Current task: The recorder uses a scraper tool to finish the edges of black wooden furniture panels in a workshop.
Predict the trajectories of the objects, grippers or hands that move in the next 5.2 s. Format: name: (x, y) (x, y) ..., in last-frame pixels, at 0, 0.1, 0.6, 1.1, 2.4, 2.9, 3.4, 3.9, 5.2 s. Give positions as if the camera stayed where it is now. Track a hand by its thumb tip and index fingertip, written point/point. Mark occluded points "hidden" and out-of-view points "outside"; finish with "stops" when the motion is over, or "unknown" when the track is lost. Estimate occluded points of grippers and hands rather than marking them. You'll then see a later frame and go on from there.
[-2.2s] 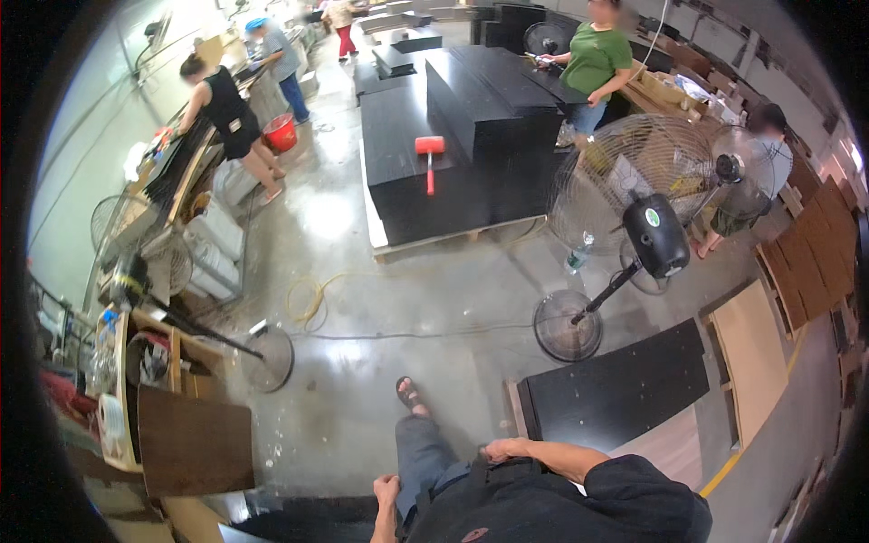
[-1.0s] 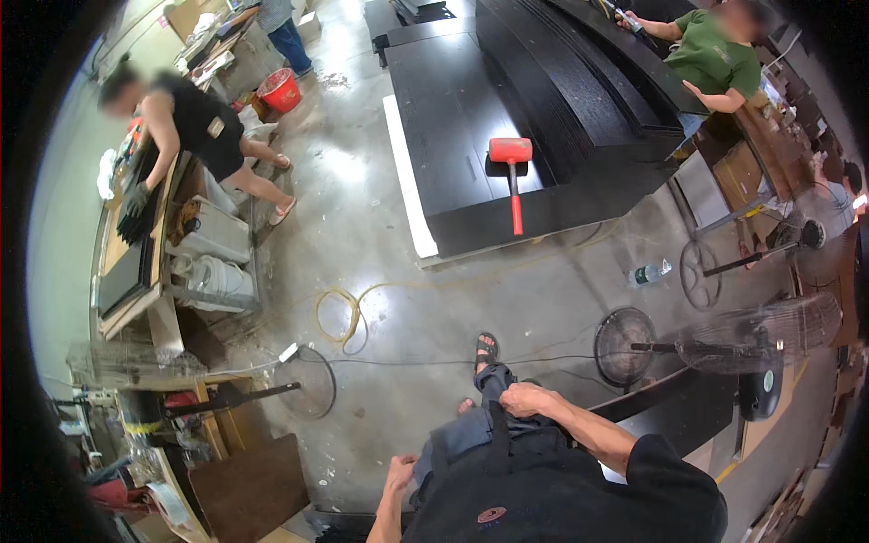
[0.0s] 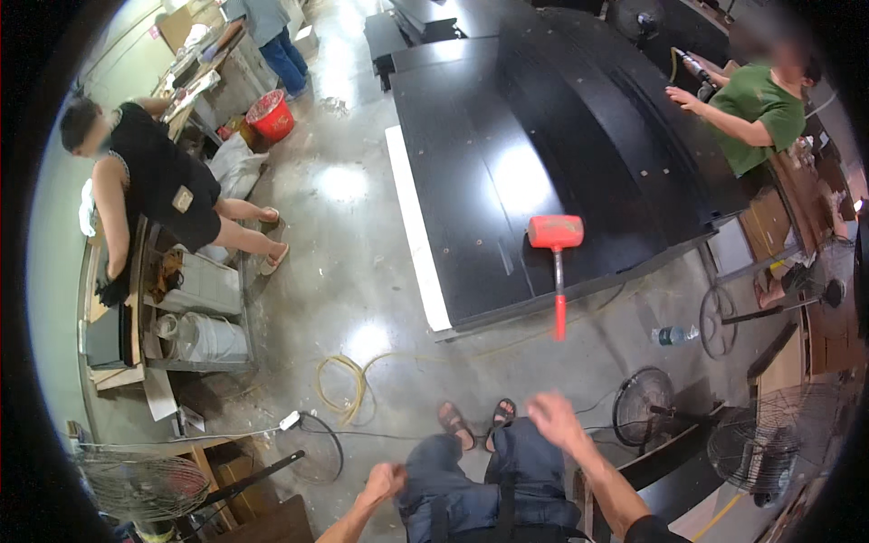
stack of long black wooden panels: (448, 187) (448, 187) (448, 187) (448, 187) (448, 187) (448, 187) (472, 227) (467, 224) (454, 205)
left hand: (404, 474)/(404, 472) (411, 427)/(406, 419) (463, 330)/(438, 303) (463, 321)/(442, 301) (450, 323)/(447, 314) (444, 309)/(451, 316) (434, 309)/(450, 316) (437, 306)/(444, 313) (429, 295)/(440, 295)
right hand: (531, 411)/(532, 405) (523, 352)/(525, 339) (495, 282)/(504, 265) (524, 278)/(538, 265) (473, 333)/(483, 317) (461, 327)/(466, 319) (450, 328)/(455, 320) (479, 338)/(487, 322) (499, 321)/(506, 303)

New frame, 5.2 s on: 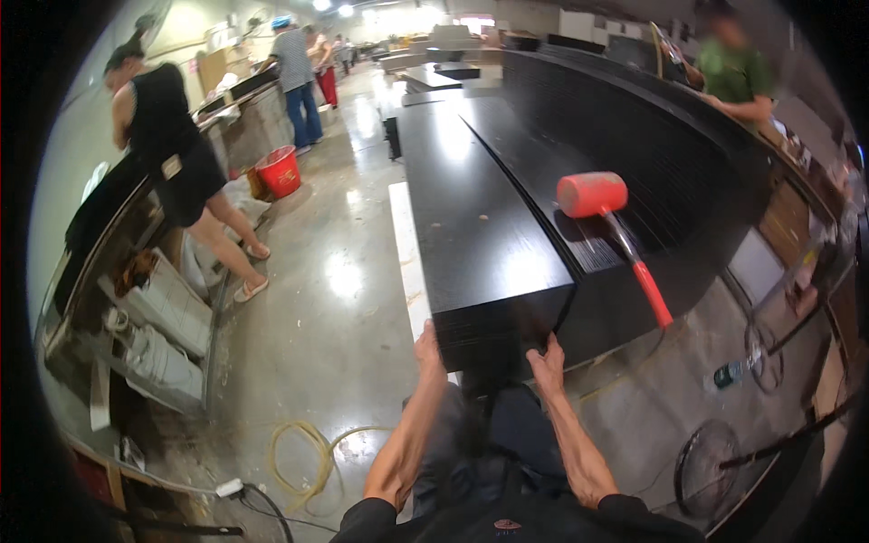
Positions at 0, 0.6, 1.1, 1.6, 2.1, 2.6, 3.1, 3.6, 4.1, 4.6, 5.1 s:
stack of long black wooden panels: (468, 210) (473, 264) (490, 270) (486, 273) (483, 286) (477, 282) stops
thin metal scraper blade: (584, 254) (584, 254) (584, 254) (584, 254) hidden hidden hidden hidden (639, 298) (591, 404) (597, 395)
left hand: (431, 318)/(447, 323) (440, 389)/(430, 375) (443, 404)/(433, 389) (452, 401)/(416, 358) (438, 411)/(424, 383) (458, 411)/(442, 390) (462, 414)/(444, 392) (459, 419)/(439, 397) (463, 453)/(446, 430) (561, 418)/(567, 422) (569, 406)/(577, 415)
right hand: (536, 349)/(543, 325) (547, 402)/(558, 375) (583, 377)/(592, 342) (589, 366)/(595, 335) (567, 392)/(575, 370) (564, 408)/(570, 390) (604, 376)/(607, 363) (582, 279)/(600, 233) (639, 312)/(644, 298) (604, 393)/(606, 376) (610, 382)/(600, 400)

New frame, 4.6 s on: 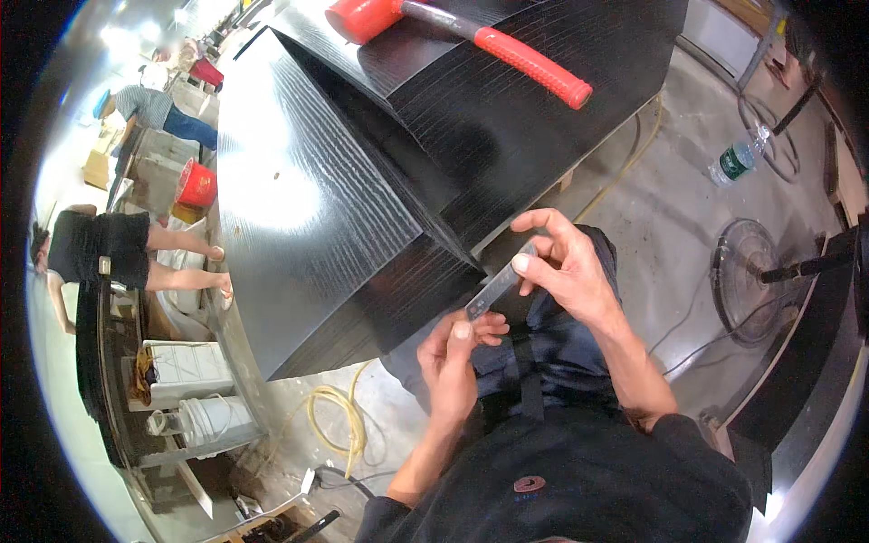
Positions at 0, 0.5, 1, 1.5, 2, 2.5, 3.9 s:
thin metal scraper blade: (498, 285) (483, 279) (426, 255) (421, 254) (431, 259) (450, 271) (474, 279)
left hand: (463, 321)/(486, 315) (452, 307)/(477, 312) (400, 297)/(438, 299) (396, 293)/(432, 298) (403, 296)/(437, 301) (425, 298)/(453, 306) (450, 302)/(471, 310)
right hand: (518, 258)/(518, 227) (503, 245)/(508, 276) (444, 209)/(462, 254) (443, 209)/(460, 253) (446, 216)/(462, 258) (459, 233)/(474, 271) (482, 253)/(488, 284)

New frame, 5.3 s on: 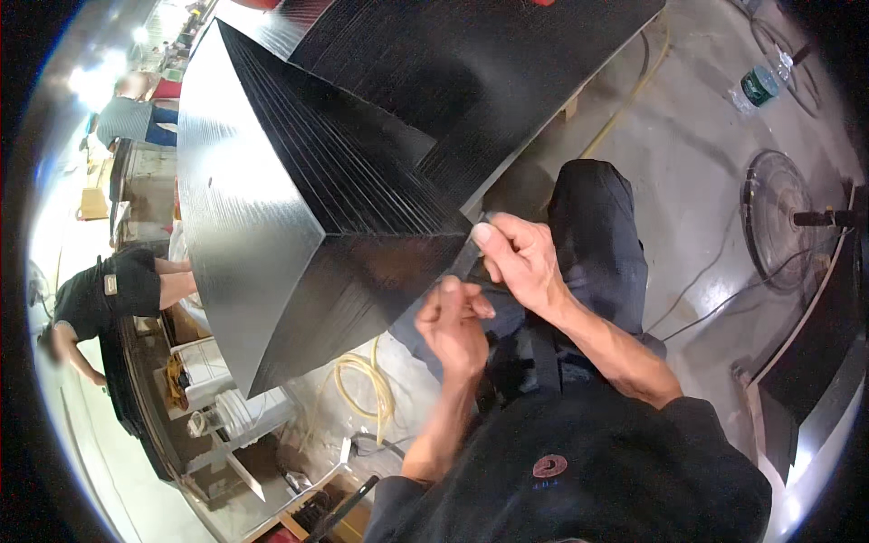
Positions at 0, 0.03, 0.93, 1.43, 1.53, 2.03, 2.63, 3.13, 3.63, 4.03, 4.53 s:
thin metal scraper blade: (467, 255) (461, 256) (408, 271) (364, 250) (374, 251) (407, 257) (489, 256) (478, 250) (378, 254) (385, 253) (409, 251)
left hand: (447, 281)/(472, 286) (443, 281)/(469, 286) (381, 315)/(425, 329) (333, 297)/(384, 313) (340, 295)/(389, 311) (376, 295)/(419, 309) (477, 273)/(495, 280) (488, 287)/(520, 293) (413, 314)/(475, 328) (412, 314)/(479, 330) (433, 308)/(489, 309)
right hand: (480, 230)/(489, 257) (476, 229)/(487, 255) (416, 216)/(450, 267) (363, 187)/(405, 244) (376, 187)/(411, 245) (417, 200)/(444, 251) (498, 231)/(507, 255) (465, 199)/(496, 238) (331, 189)/(411, 226) (339, 187)/(411, 231) (372, 196)/(436, 224)

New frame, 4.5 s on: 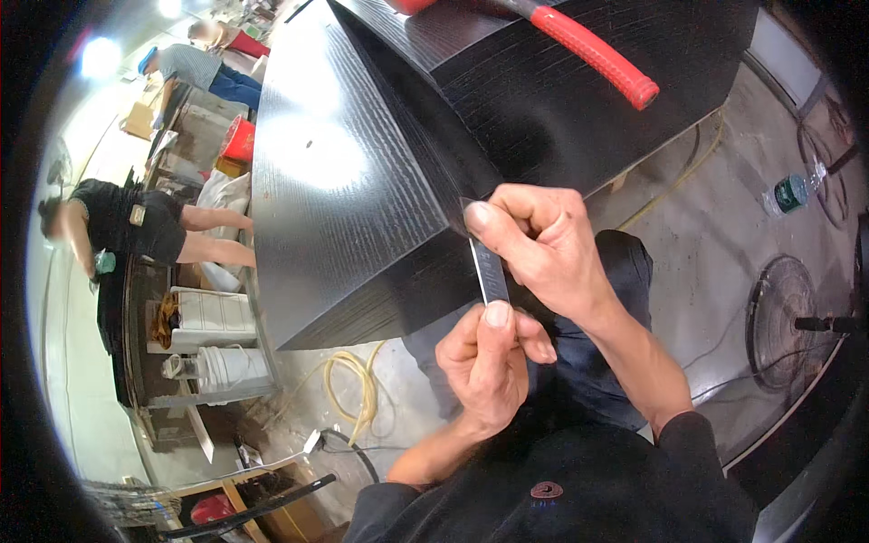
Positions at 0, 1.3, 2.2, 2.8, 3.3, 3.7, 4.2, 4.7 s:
thin metal scraper blade: (487, 266) (512, 280) (519, 283) (534, 294) (535, 301) (473, 332) (471, 332) (477, 328)
left hand: (492, 316)/(533, 329) (521, 317)/(545, 330) (503, 297)/(514, 317) (526, 307)/(539, 325) (534, 314)/(547, 326) (476, 352)/(487, 367) (474, 349)/(489, 364) (482, 348)/(494, 363)
right hand: (477, 215)/(512, 252) (511, 243)/(526, 270) (533, 262)/(533, 282) (542, 266)/(541, 283) (531, 278)/(541, 300) (529, 254)/(506, 263) (520, 287)/(521, 245) (513, 276)/(507, 240)

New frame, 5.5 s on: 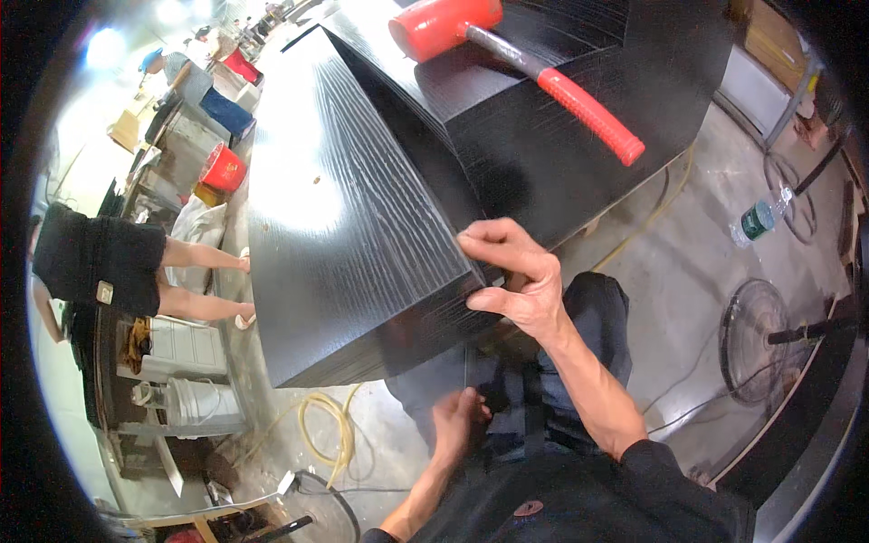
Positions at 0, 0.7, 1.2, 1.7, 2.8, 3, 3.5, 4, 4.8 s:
thin metal scraper blade: (467, 367) (468, 373) (469, 370) (471, 370) (467, 375) (481, 370) (536, 349) (489, 305) (494, 310)
left hand: (473, 390)/(483, 402) (475, 389)/(486, 404) (476, 387)/(488, 402) (475, 386)/(487, 400) (472, 390)/(486, 402) (483, 392)/(492, 408) (535, 387)/(551, 398) (495, 347)/(536, 372) (503, 346)/(534, 363)
right hand: (468, 303)/(466, 245) (467, 314)/(473, 250) (493, 330)/(500, 277) (488, 334)/(496, 292) (484, 329)/(486, 292) (510, 333)/(509, 304) (541, 298)/(548, 333) (476, 234)/(518, 276) (484, 254)/(513, 286)

